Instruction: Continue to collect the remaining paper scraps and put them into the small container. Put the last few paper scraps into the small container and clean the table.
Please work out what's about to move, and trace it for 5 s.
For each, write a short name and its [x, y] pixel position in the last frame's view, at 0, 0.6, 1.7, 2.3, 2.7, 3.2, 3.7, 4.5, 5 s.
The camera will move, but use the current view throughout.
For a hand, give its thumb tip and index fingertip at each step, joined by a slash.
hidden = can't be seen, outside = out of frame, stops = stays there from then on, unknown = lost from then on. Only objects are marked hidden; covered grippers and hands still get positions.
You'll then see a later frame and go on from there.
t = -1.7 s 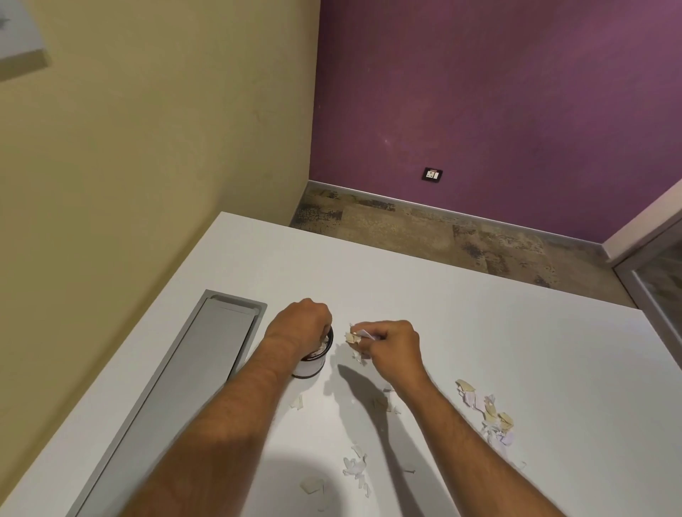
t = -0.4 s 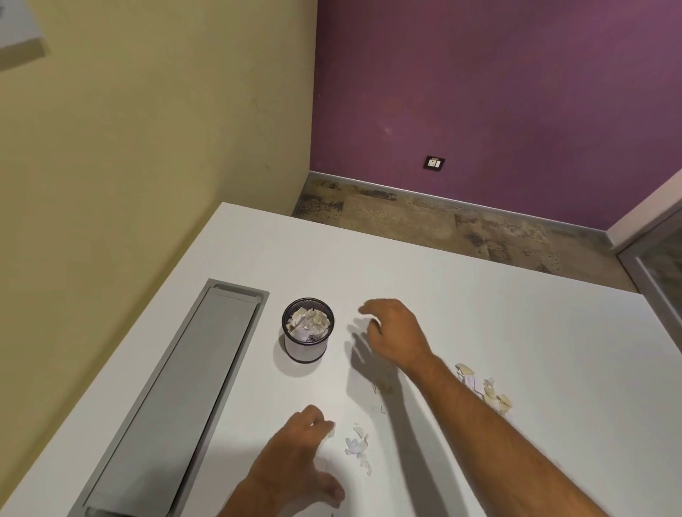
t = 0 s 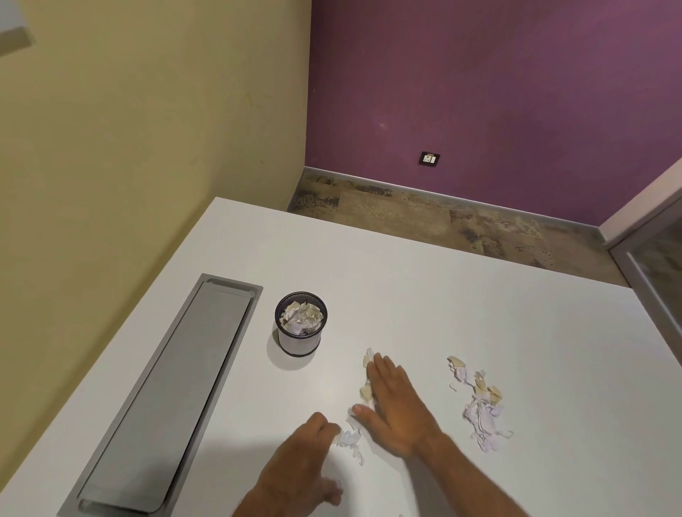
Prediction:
torn paper scraps: [480, 403] [480, 403] [450, 370] [381, 407] [379, 405] [354, 404] [365, 408] [348, 399] [326, 371]
left hand: [342, 494]/[343, 432] [346, 458]/[348, 417] [389, 456]/[374, 400] [376, 451]/[355, 391] [378, 457]/[354, 395] [370, 444]/[344, 384] [350, 412]/[351, 390] [340, 406]/[343, 402] [317, 379]/[317, 376]
right hand: [356, 407]/[371, 361] [377, 507]/[383, 459] [418, 386]/[439, 357] [403, 381]/[422, 350] [391, 405]/[412, 365] [359, 416]/[370, 369] [376, 417]/[369, 398] [342, 331]/[342, 319] [304, 321]/[292, 313]

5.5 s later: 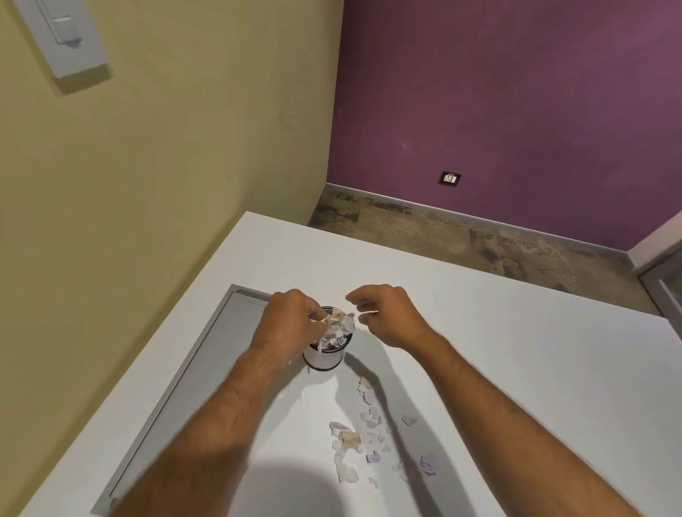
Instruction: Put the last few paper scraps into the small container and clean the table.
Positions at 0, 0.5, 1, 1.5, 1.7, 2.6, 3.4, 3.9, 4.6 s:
torn paper scraps: [336, 323] [364, 436] [364, 436] [355, 443] [354, 444] [361, 442] [366, 442] [365, 433] [325, 325]
left hand: [320, 326]/[323, 317] [327, 330]/[330, 320] [328, 331]/[330, 321] [330, 342]/[329, 338] [330, 334]/[331, 324] [351, 502]/[357, 428] [359, 455]/[360, 455] [371, 438]/[371, 430] [321, 325]/[322, 319]
right hand: [368, 321]/[353, 302] [405, 405]/[396, 394] [401, 413]/[397, 406] [377, 414]/[373, 413] [377, 424]/[377, 433] [381, 452]/[377, 450] [387, 450]/[378, 455] [367, 356]/[368, 345] [339, 330]/[330, 320]

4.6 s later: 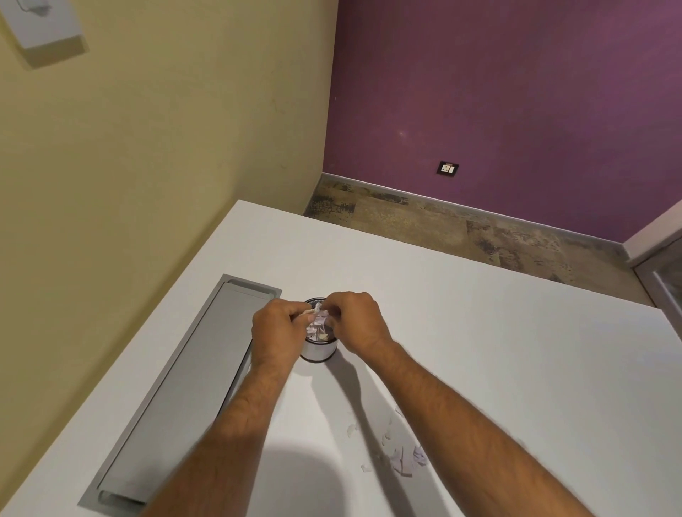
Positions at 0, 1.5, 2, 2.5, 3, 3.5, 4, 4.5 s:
torn paper scraps: [318, 316] [319, 320] [392, 457] [372, 444] [369, 412] [328, 316] [321, 320] [323, 325]
left hand: [313, 315]/[314, 309] [373, 509]/[369, 457] [369, 492]/[363, 441] [373, 453]/[370, 443] [359, 416]/[363, 409] [313, 317]/[317, 310] [306, 316]/[317, 317] [317, 327]/[318, 315]
right hand: [332, 320]/[323, 310] [382, 461]/[376, 454] [389, 484]/[395, 438] [380, 447]/[366, 441] [359, 415]/[358, 405] [340, 321]/[334, 312] [333, 333]/[319, 332] [378, 402]/[363, 399]

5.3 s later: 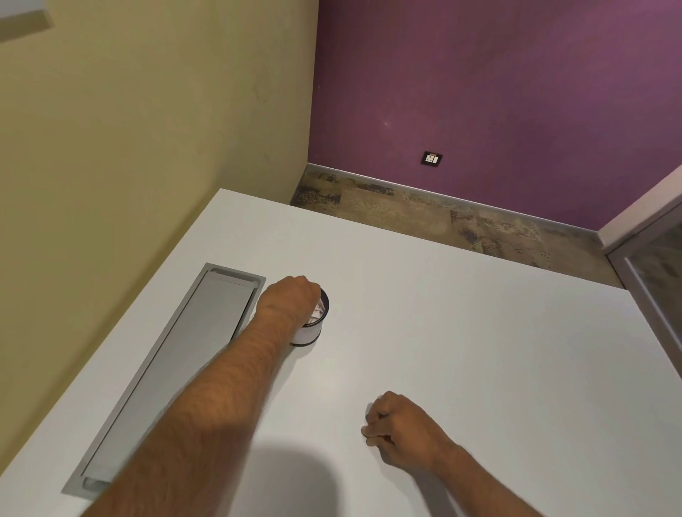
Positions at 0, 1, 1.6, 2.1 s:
left hand: [294, 306]/[298, 298] [320, 418]/[306, 379] [324, 421]/[304, 375] [322, 419]/[303, 374]
right hand: [374, 436]/[371, 441] [367, 403]/[368, 407] [319, 299]/[319, 304] [324, 303]/[310, 291]

